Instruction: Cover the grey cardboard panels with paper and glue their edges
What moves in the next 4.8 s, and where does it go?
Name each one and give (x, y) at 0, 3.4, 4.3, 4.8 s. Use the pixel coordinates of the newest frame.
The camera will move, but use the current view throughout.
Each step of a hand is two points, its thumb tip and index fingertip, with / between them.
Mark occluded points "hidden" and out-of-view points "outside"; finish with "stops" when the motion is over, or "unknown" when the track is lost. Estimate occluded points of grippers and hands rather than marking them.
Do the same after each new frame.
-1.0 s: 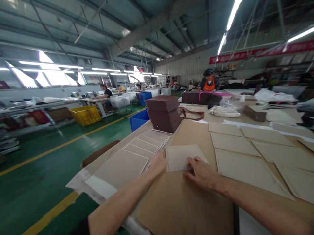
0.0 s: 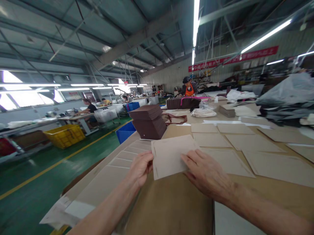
beige paper sheet: (174, 156) outside outside outside
left hand: (159, 157)/(159, 154) (221, 205)/(218, 197) (223, 205)/(220, 196) (220, 210)/(220, 198)
right hand: (187, 170)/(181, 159) outside outside unknown

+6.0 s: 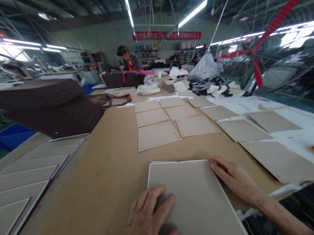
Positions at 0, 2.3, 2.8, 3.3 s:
grey cardboard panel: (189, 198) outside outside outside

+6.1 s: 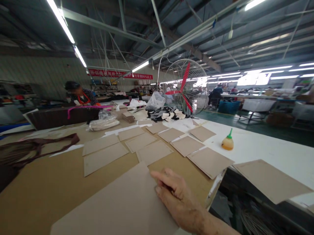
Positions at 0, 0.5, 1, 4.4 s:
beige paper sheet: (120, 209) outside outside outside

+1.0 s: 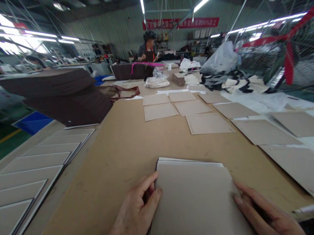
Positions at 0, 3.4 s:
left hand: (160, 189)/(160, 175) (162, 194)/(174, 183)

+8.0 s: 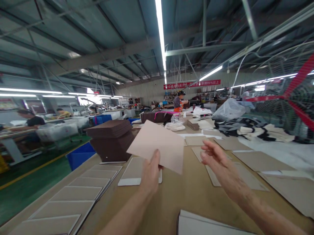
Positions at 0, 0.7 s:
beige paper sheet: (158, 146) (185, 171)
left hand: (160, 150)/(162, 151) (189, 182)/(188, 178)
right hand: (202, 154)/(202, 143) (221, 167)/(221, 162)

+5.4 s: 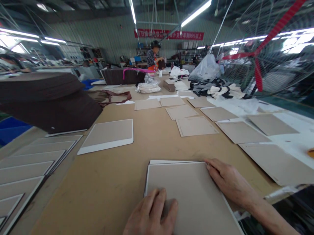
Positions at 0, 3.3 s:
beige paper sheet: (189, 198) (105, 145)
grey cardboard panel: (189, 198) (105, 147)
left hand: (167, 212)/(173, 202) (137, 144)/(133, 138)
right hand: (208, 164)/(201, 162) (143, 111)/(144, 107)

